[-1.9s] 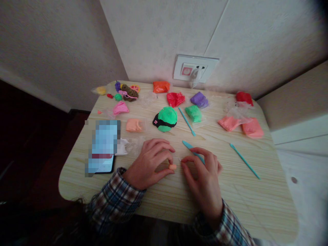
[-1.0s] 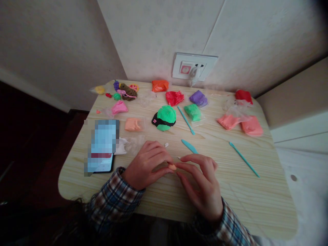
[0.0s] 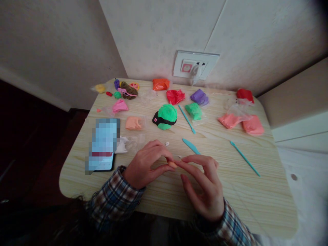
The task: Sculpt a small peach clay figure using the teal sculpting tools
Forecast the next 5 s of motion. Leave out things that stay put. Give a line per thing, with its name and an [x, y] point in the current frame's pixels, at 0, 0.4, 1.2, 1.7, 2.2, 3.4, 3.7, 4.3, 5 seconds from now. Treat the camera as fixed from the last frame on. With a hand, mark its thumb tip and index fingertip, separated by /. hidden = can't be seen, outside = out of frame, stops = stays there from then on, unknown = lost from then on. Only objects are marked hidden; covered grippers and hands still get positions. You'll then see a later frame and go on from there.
small peach clay piece: [173, 165] [173, 165] [178, 169] [177, 175] [177, 175] [175, 172] [174, 171] [180, 175] [180, 178]
left hand: [177, 167]/[173, 164] [177, 167]/[175, 164] [179, 172]/[180, 169] [180, 176]/[179, 175] [179, 177]/[177, 174] [179, 175]/[179, 174] [181, 179]/[179, 176] stops
right hand: [188, 174]/[176, 162] [187, 173]/[175, 163] [187, 171]/[183, 168] [186, 174]/[181, 174] [184, 174]/[180, 172] [184, 173]/[179, 172] [183, 173]/[178, 173] [184, 173]/[179, 170] [184, 177]/[179, 175]

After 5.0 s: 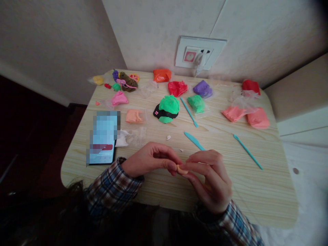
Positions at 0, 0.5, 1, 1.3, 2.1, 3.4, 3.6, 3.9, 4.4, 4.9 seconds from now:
small peach clay piece: [181, 170] [183, 166] [183, 173] [185, 173] [186, 171] [182, 162] [184, 166] [184, 169] [188, 169] [187, 167]
left hand: [183, 172]/[181, 168] [183, 163]/[179, 162] [185, 174]/[178, 167] [187, 174]/[179, 166] [187, 171]/[180, 163] [184, 170]/[185, 150] [186, 172]/[188, 149] [186, 170]/[193, 150] stops
right hand: [186, 170]/[181, 167] [187, 165]/[183, 164] [187, 171]/[183, 170] [188, 172]/[186, 169] [190, 172]/[184, 169] [186, 163]/[183, 161] [185, 164]/[182, 162] [186, 166]/[183, 165] [186, 164]/[183, 164] [183, 164]/[183, 164]

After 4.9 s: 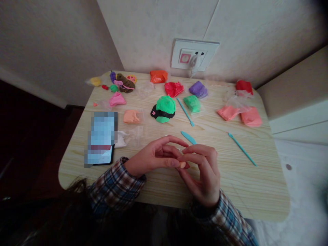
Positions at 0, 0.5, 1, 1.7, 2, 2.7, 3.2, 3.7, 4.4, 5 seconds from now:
small peach clay piece: [182, 165] [184, 169] [182, 167] [176, 161] [176, 161] [179, 160] [183, 161] [184, 164] [183, 160] [181, 162]
left hand: [183, 166]/[188, 147] [185, 175]/[189, 149] [184, 170]/[186, 148] [183, 172]/[187, 149] [182, 171]/[187, 148] [183, 167]/[186, 148] [187, 166]/[187, 162] [185, 167]/[189, 155] [185, 166]/[183, 159] [186, 162]/[183, 162]
right hand: [179, 162]/[179, 161] [180, 165]/[180, 166] [180, 170]/[180, 165] [185, 166]/[181, 166] [185, 164]/[181, 166] [186, 164]/[183, 162] [186, 162]/[185, 160] [182, 164]/[180, 163] [186, 161]/[184, 159] [187, 160]/[185, 158]

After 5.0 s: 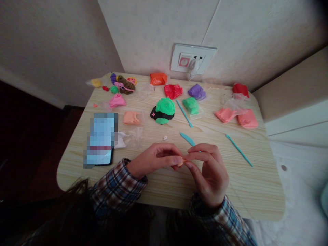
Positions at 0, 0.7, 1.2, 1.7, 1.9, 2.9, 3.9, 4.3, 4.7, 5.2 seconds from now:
small peach clay piece: [181, 163] [181, 157] [179, 157] [179, 157] [181, 158] [181, 155] [178, 155] [178, 157] [179, 160] [179, 170]
left hand: [185, 162]/[183, 163] [187, 160]/[182, 160] [186, 163]/[181, 161] [187, 162]/[183, 164] [187, 164]/[185, 156] [185, 154]/[183, 158] [184, 163]/[182, 160] [184, 160]/[182, 160] [185, 168]/[183, 162] [183, 179]/[182, 174]
right hand: [186, 161]/[184, 159] [187, 159]/[185, 158] [186, 161]/[184, 159] [186, 162]/[184, 161] [187, 161]/[185, 160] [184, 159]/[183, 156] [183, 159]/[182, 158] [182, 160]/[182, 159] [181, 165]/[182, 158] [179, 176]/[177, 156]

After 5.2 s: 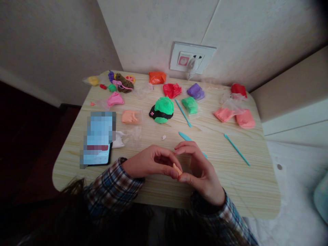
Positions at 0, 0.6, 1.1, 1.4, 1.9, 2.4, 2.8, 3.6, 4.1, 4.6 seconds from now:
small peach clay piece: [177, 169] [178, 165] [180, 165] [181, 162] [180, 158] [179, 158] [158, 135] [164, 141] [165, 145] [168, 148]
left hand: [182, 179]/[181, 174] [186, 171]/[179, 172] [187, 172]/[181, 170] [186, 169]/[182, 167] [184, 163]/[181, 156] [183, 165]/[178, 158] [162, 139]/[160, 135] [166, 148]/[166, 141] [167, 149]/[168, 145] [172, 153]/[172, 149]
right hand: [178, 175]/[176, 155] [175, 169]/[173, 161] [177, 168]/[173, 163] [179, 168]/[175, 158] [185, 160]/[183, 157] [184, 161]/[182, 157] [181, 149]/[180, 149] [181, 148]/[179, 150] [181, 149]/[181, 150] [177, 150]/[175, 150]

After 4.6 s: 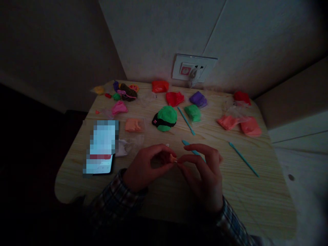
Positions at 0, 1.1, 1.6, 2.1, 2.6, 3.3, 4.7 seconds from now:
teal sculpting knife: [194, 151] [194, 151] [194, 151] [194, 151] [194, 151] [194, 151] [201, 162]
right hand: [182, 160]/[180, 161] [180, 161]/[178, 161] [181, 161]/[179, 161] [183, 163]/[180, 162] [183, 164]/[179, 162] [199, 153]/[200, 149] [205, 156]/[205, 164]

